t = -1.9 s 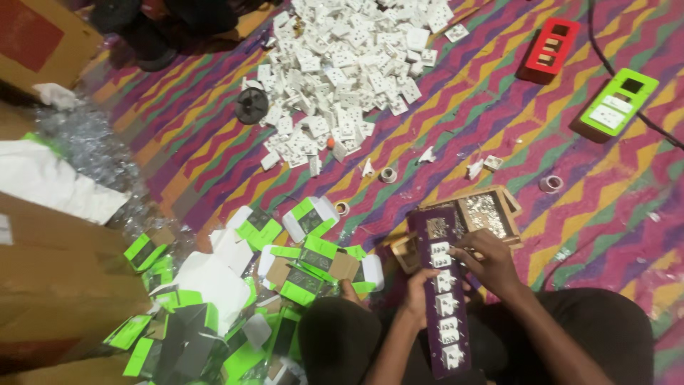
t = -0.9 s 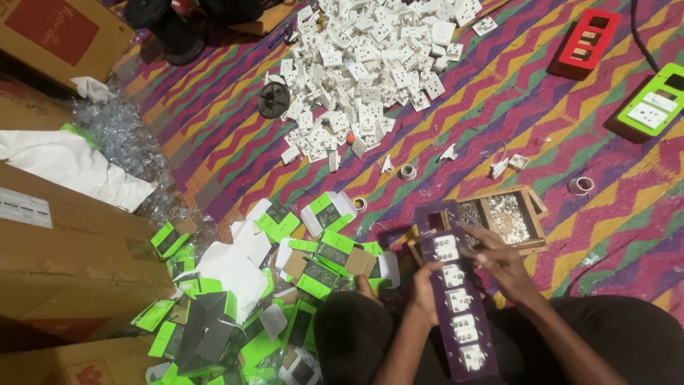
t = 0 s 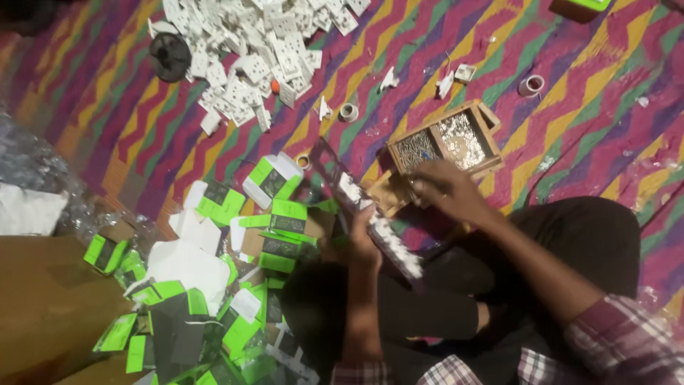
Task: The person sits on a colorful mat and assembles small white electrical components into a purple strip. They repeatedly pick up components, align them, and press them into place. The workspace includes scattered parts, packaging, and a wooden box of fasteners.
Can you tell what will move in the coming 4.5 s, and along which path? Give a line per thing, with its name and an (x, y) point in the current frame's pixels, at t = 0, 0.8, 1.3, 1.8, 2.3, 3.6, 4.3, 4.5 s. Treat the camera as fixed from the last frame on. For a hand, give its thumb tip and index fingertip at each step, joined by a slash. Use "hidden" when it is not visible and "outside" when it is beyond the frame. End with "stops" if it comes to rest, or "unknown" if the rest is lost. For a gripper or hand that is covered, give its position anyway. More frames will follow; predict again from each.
purple switchboard strip with white modules: (369, 217) (395, 203) (394, 198) (392, 193) stops
left hand: (369, 202)/(365, 185) (424, 204)/(401, 172) (425, 205)/(402, 170) (417, 202)/(406, 160) (415, 198)/(405, 159) (416, 198)/(414, 174) stops
right hand: (417, 190)/(413, 172) (440, 159)/(441, 153) (431, 188)/(427, 188) (429, 187)/(429, 176) (424, 187)/(423, 179) (425, 176)/(422, 161) (424, 175)/(422, 168) (423, 180)/(421, 172)

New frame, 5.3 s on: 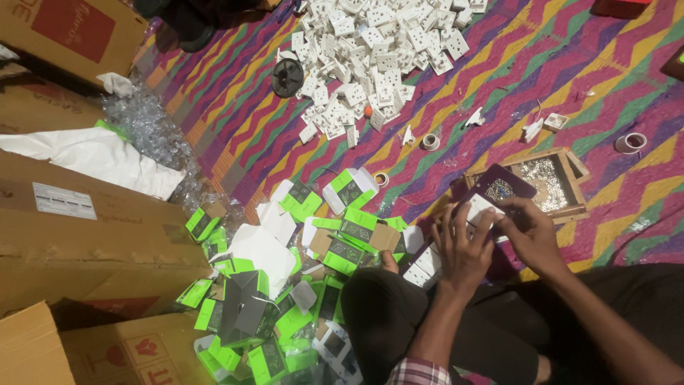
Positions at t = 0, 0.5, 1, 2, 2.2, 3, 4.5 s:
purple switchboard strip with white modules: (466, 227) (459, 210) (477, 250) (492, 260) stops
left hand: (489, 241)/(491, 212) (479, 224)/(470, 207) (476, 230)/(464, 212) (496, 245)/(484, 227) (496, 245)/(484, 227) (490, 239)/(482, 223) (492, 235)/(484, 218)
right hand: (502, 219)/(501, 205) (534, 196)/(536, 189) (537, 200)/(546, 204) (502, 225)/(504, 212) (496, 222)/(501, 212) (489, 225)/(495, 214) (492, 210)/(497, 203)

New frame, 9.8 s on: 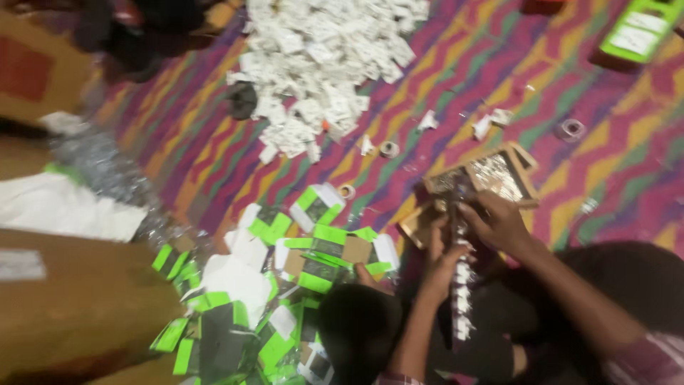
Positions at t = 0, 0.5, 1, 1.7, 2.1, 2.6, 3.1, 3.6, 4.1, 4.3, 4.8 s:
purple switchboard strip with white modules: (462, 262) (447, 245) (396, 237) (414, 235) (422, 232) (417, 232) (423, 231) (426, 235) (425, 235) (422, 235) (423, 229)
small white switch piece: hidden hidden (465, 240) hidden hidden (479, 248) (502, 252) (484, 246) (485, 245) hidden hidden
left hand: (467, 247)/(452, 221) (466, 240)/(441, 205) (420, 230)/(391, 211) (440, 233)/(422, 209) (448, 231)/(444, 210) (447, 235)/(438, 206) (449, 238)/(440, 209) (454, 246)/(445, 214) (452, 248)/(445, 215) (452, 243)/(443, 211) (447, 233)/(426, 200)
right hand: (463, 209)/(466, 200) (489, 195)/(484, 182) (481, 196)/(489, 192) (465, 242)/(483, 238) (469, 234)/(475, 234) (468, 243)/(470, 240) (502, 228)/(505, 245) (477, 250)/(474, 236) (481, 244)/(475, 238) (477, 239)/(474, 233) (472, 250)/(470, 229)

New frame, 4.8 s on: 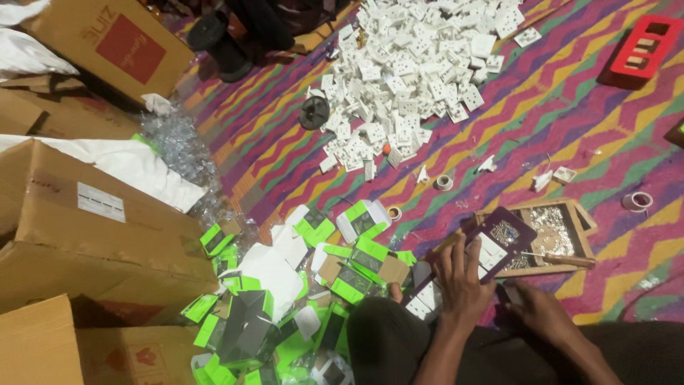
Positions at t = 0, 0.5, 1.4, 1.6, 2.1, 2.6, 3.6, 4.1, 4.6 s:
purple switchboard strip with white modules: (466, 267) (467, 267) (467, 269) (466, 269) (468, 268) (469, 269) (466, 268) (469, 265) (450, 258)
left hand: (490, 277)/(475, 240) (492, 277)/(474, 239) (491, 275)/(478, 241) (492, 275)/(476, 241) (492, 276)/(479, 239) (491, 277)/(478, 241) (494, 284)/(477, 243) (494, 275)/(473, 237) (478, 259)/(451, 230)
right hand: (510, 304)/(511, 282) (514, 299)/(504, 287) (510, 303)/(511, 288) (510, 300)/(504, 286) (511, 302)/(506, 289) (507, 301)/(501, 283) (507, 319)/(494, 295) (503, 305)/(494, 293) (500, 304)/(498, 287)

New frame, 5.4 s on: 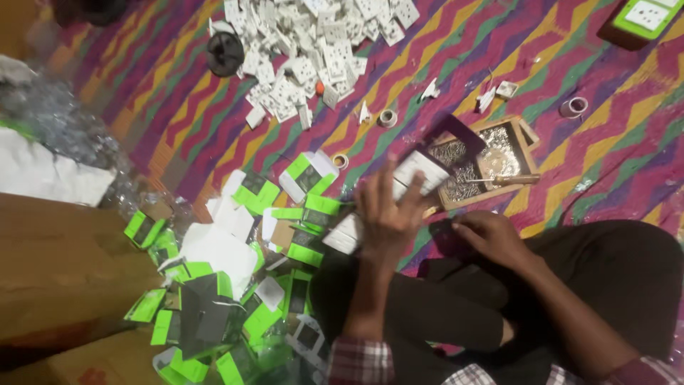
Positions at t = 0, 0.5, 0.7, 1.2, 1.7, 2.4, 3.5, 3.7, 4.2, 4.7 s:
purple switchboard strip with white modules: (398, 190) (331, 185) (357, 175) (365, 179) (406, 198) (414, 194) (416, 209) (412, 211) (410, 214) (401, 211)
white socket module: hidden hidden (362, 73) (421, 78) (463, 168) (470, 169) (476, 185) (476, 186) (469, 191) (459, 187)
left hand: (421, 200)/(418, 172) (352, 180)/(317, 167) (382, 183)/(352, 158) (391, 181)/(373, 154) (433, 214)/(438, 183) (439, 196)/(448, 179) (442, 224)/(461, 178) (435, 221)/(461, 178) (452, 228)/(448, 175) (438, 222)/(444, 168)
right hand: (457, 229)/(457, 222) (389, 128)/(395, 121) (354, 87)/(368, 80) (427, 83)/(426, 74) (471, 180)/(473, 170) (473, 173)/(488, 151) (467, 189)/(473, 168) (467, 190)/(471, 172) (460, 195)/(465, 175) (456, 187)/(464, 165)

